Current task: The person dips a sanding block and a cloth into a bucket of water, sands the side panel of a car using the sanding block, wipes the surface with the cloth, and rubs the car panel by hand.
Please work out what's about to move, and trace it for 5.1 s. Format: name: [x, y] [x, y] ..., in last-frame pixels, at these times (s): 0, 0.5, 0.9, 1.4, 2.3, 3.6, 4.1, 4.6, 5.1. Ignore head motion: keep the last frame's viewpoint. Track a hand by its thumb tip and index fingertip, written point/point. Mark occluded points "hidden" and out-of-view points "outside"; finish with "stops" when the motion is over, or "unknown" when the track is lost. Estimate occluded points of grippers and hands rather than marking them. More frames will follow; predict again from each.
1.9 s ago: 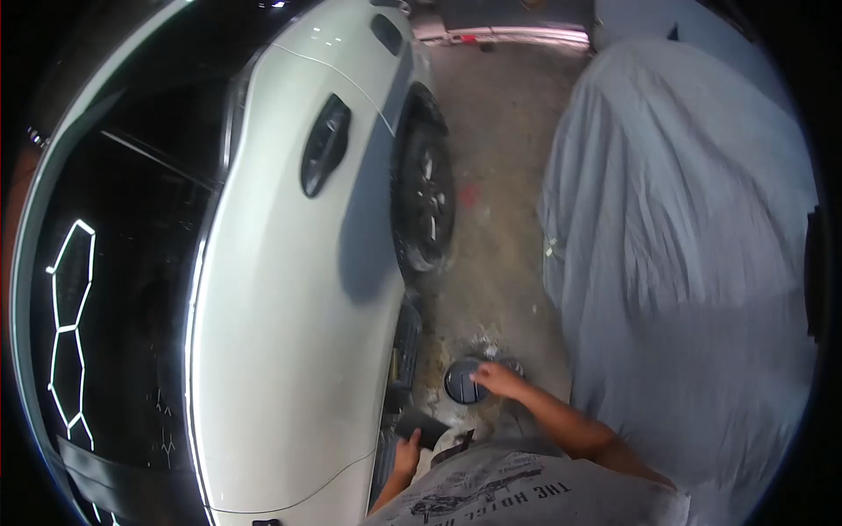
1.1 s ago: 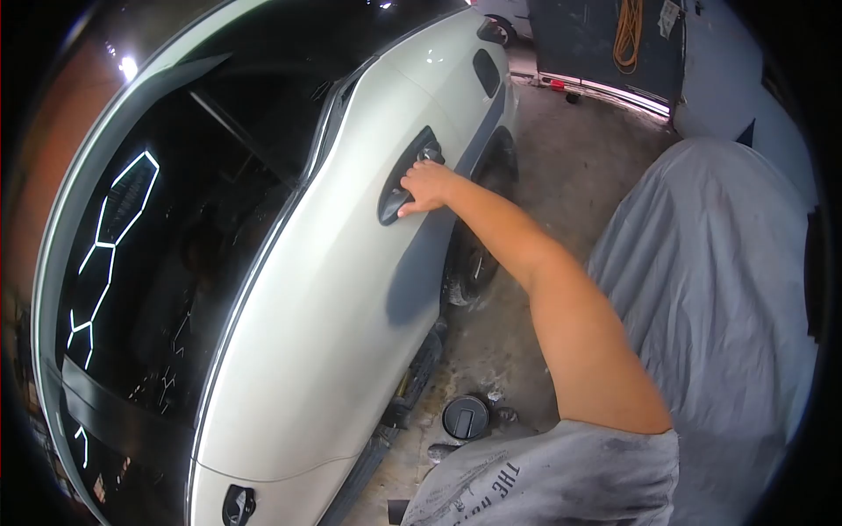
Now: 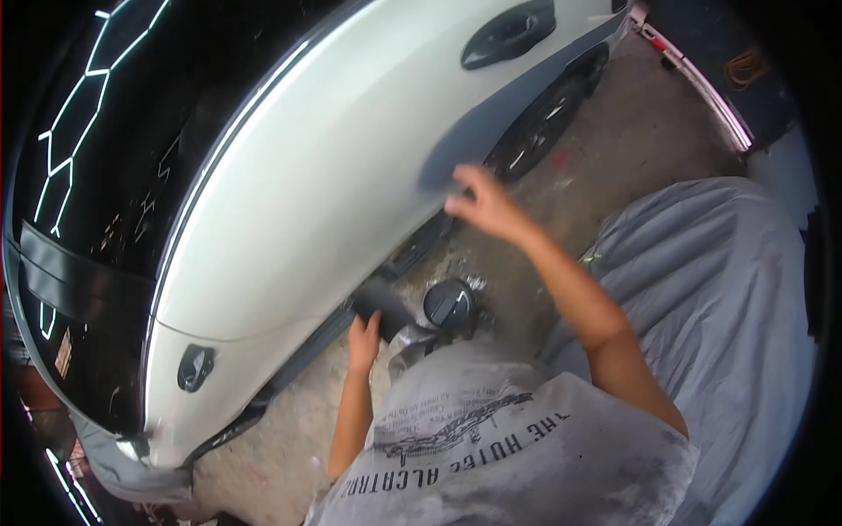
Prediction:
dark sandpaper sheet: [382, 306] [431, 292] [374, 290] [395, 287] [353, 376] [399, 295] [401, 308] [415, 325] [427, 313]
left hand: [377, 314]/[375, 309] [421, 292]/[426, 288] [368, 289]/[372, 283] [391, 289]/[396, 283] [351, 380]/[350, 378] [394, 299]/[391, 291] [395, 306]/[405, 301] [402, 320]/[392, 296] [421, 343]/[424, 337]
right hand: [449, 206]/[459, 171] [444, 287]/[447, 270] [367, 127]/[420, 101] [449, 148]/[483, 125] [513, 51]/[508, 41] [436, 246]/[448, 216] [408, 315]/[415, 313] [428, 330]/[432, 326] [444, 330]/[446, 326]

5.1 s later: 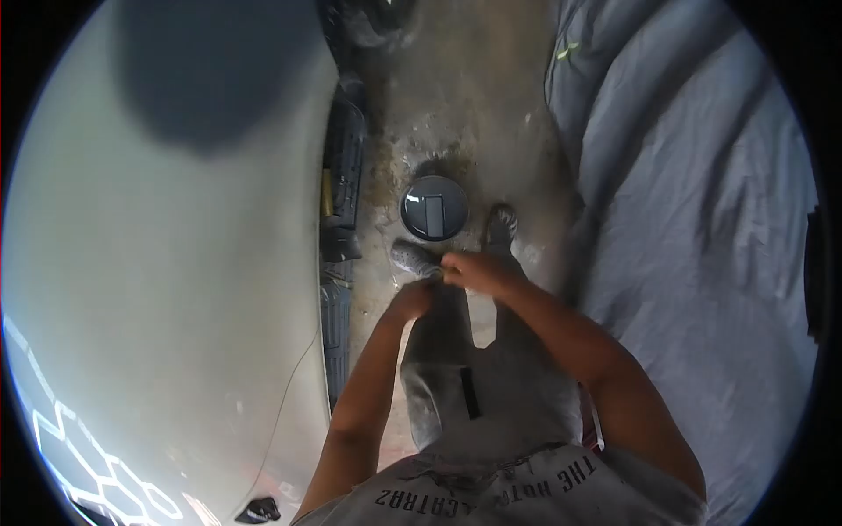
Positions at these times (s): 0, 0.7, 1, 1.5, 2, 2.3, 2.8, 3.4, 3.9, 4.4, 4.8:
dark sandpaper sheet: [411, 268] [417, 221] [418, 208] [432, 212] [437, 211] [431, 211] [427, 219] [474, 232] [475, 238] [459, 205] [400, 145]
black sanding block: [434, 214] [436, 208] [437, 205] [442, 204] [445, 207] [437, 208] [431, 220] [474, 232] [475, 238] [459, 205] [396, 152]
green cloth: hidden hidden hidden hidden hidden hidden hidden hidden [434, 214] [431, 263] [410, 243]
left hand: [432, 293]/[431, 279] [427, 214]/[431, 216] [422, 213]/[422, 211] [424, 210]/[430, 206] [430, 213]/[437, 209] [430, 214]/[432, 209] [431, 229]/[433, 228] [439, 225]/[433, 221] [431, 225]/[420, 215] [374, 272]/[393, 260] [390, 245]/[414, 207]
right hand: [449, 279]/[448, 268] [433, 213]/[436, 213] [437, 208]/[442, 203] [437, 215]/[452, 194] [438, 221]/[451, 195] [435, 224]/[443, 197] [435, 237]/[431, 212] [469, 232]/[476, 223] [472, 229]/[472, 232] [458, 210]/[447, 216] [403, 180]/[418, 155]

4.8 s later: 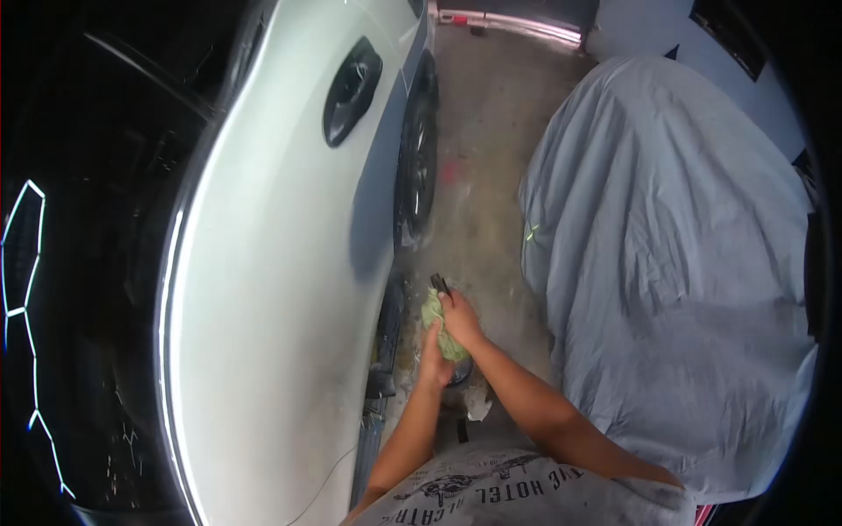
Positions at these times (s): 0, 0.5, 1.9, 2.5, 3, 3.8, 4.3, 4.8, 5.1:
dark sandpaper sheet: [439, 285] [433, 229] [394, 130] [365, 200] [355, 240] [355, 238] [362, 237] [359, 241] [384, 218]
black sanding block: [439, 285] [433, 229] [394, 130] [365, 200] [355, 240] [355, 238] [362, 237] [359, 241] [384, 218]
green cloth: [443, 326] [439, 252] [331, 119] [333, 120] [338, 130] [349, 165] [353, 166] [352, 173] [354, 174]
left hand: [436, 322]/[444, 314] [437, 240]/[438, 221] [319, 111]/[341, 82] [324, 111]/[347, 81] [320, 123]/[353, 104] [333, 161]/[355, 151] [339, 164]/[360, 151] stops
right hand: [441, 296]/[446, 291] [436, 234]/[422, 236] [389, 141]/[396, 131] [355, 212]/[365, 193] [349, 249]/[360, 228] [356, 238]/[365, 226] [354, 246]/[364, 231] [353, 251]/[365, 236] [381, 220]/[389, 214]

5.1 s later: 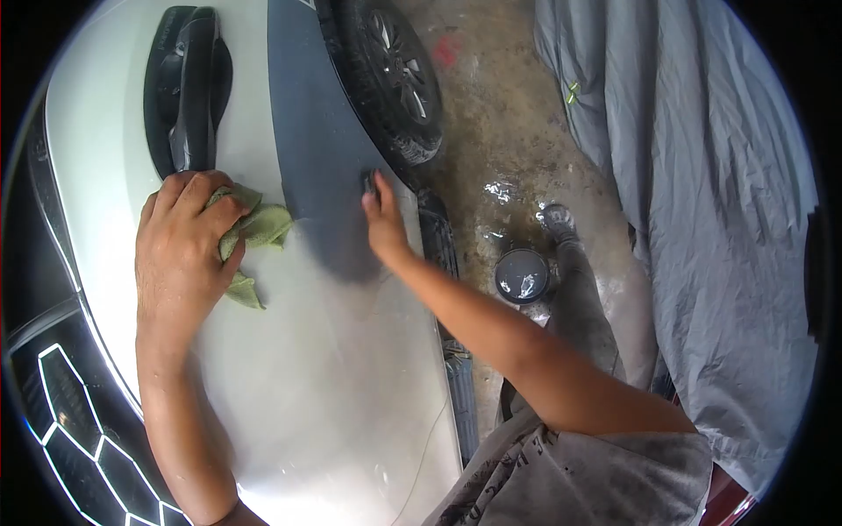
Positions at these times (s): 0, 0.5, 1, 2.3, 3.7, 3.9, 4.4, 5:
dark sandpaper sheet: [370, 185] [358, 257] [385, 188] [388, 226] [366, 255] [373, 172] [359, 212] [356, 242]
black sanding block: [370, 185] [358, 257] [385, 188] [388, 226] [366, 255] [373, 172] [359, 212] [356, 242]
left hand: [223, 238]/[235, 208] [221, 234]/[238, 201] [230, 230]/[235, 209] [227, 233]/[235, 208] [227, 236]/[242, 203] [238, 234]/[243, 207] [228, 237]/[244, 204] [239, 232]/[243, 204]
right hand: [366, 194]/[375, 174] [360, 273]/[369, 243] [379, 195]/[390, 179] [383, 234]/[392, 216] [359, 268]/[366, 237] [363, 186]/[374, 163] [353, 228]/[362, 196] [350, 255]/[355, 221]

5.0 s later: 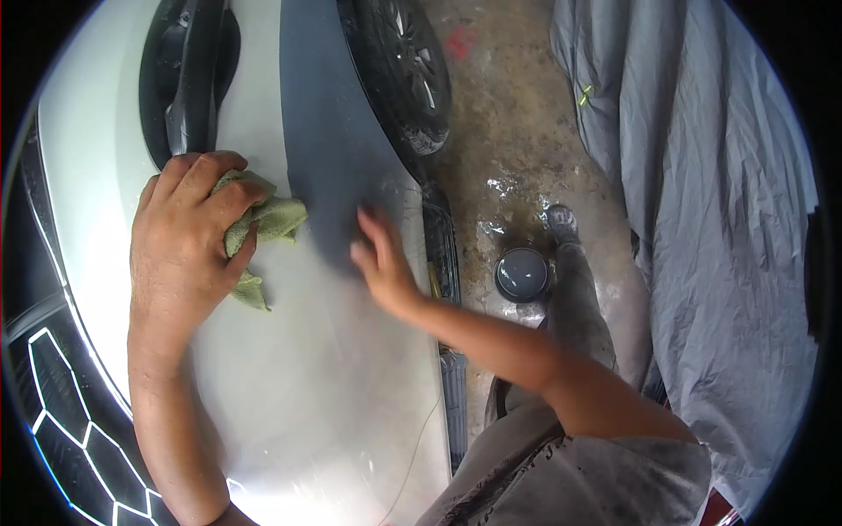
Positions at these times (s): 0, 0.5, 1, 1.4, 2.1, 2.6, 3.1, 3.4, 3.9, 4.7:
dark sandpaper sheet: [362, 237] [348, 179] [331, 141] [327, 193] [315, 187] [340, 233] [352, 261] [356, 120] [327, 166] [309, 66]
black sanding block: [362, 237] [348, 179] [331, 141] [327, 193] [315, 187] [340, 233] [352, 261] [356, 120] [327, 166] [309, 66]
green cloth: [259, 225] [261, 225] [260, 223] [227, 216] [221, 225] [213, 222] [221, 215] [222, 213] [224, 211] [182, 228]
left hand: [240, 227]/[246, 197] [231, 227]/[245, 196] [235, 228]/[246, 199] [193, 203]/[203, 186] [203, 212]/[211, 185] [209, 211]/[214, 166] [214, 212]/[220, 159] [204, 214]/[216, 158] [205, 215]/[218, 153] [202, 211]/[205, 175]
right hand: [356, 250]/[362, 214] [345, 199]/[353, 167] [328, 158]/[335, 122] [322, 219]/[325, 179] [312, 214]/[318, 171] [336, 256]/[342, 217] [344, 279]/[351, 239] [351, 133]/[363, 104] [325, 192]/[329, 149] [306, 94]/[318, 57]

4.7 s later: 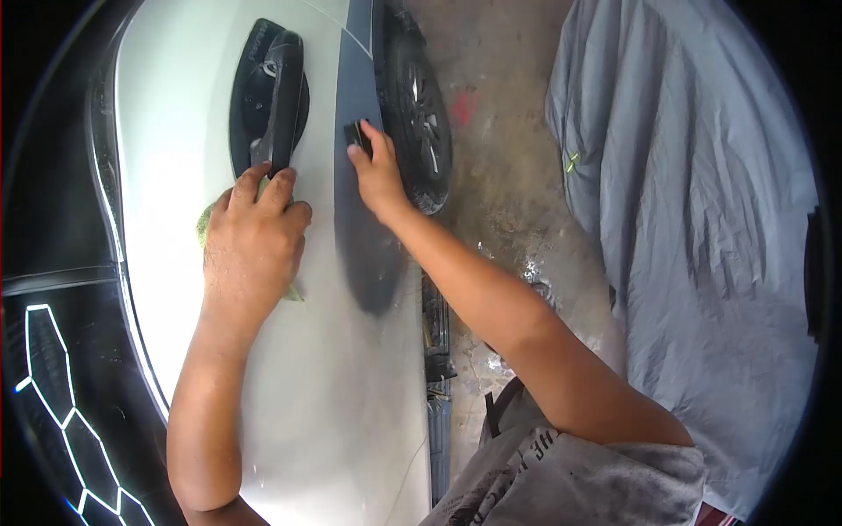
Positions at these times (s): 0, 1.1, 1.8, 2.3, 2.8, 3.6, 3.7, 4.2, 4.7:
dark sandpaper sheet: [357, 137] [363, 112] [357, 144] [358, 110] [362, 66] [358, 115] [367, 63] [365, 42] [358, 38]
black sanding block: [357, 137] [363, 112] [357, 144] [358, 110] [362, 66] [358, 115] [367, 63] [365, 42] [358, 38]
green cloth: [266, 242] [229, 15] [268, 18] [273, 16] stops
left hand: [282, 234]/[294, 209] [228, 20]/[224, 2] outside outside outside [282, 1]/outside stops
right hand: [353, 159]/[364, 131] [356, 126]/[369, 101] [350, 160]/[361, 131] [353, 126]/[363, 100] [359, 71]/[372, 54] [355, 123]/[366, 98] [366, 70]/[377, 57] [362, 59]/[370, 45] [356, 46]/[365, 30]

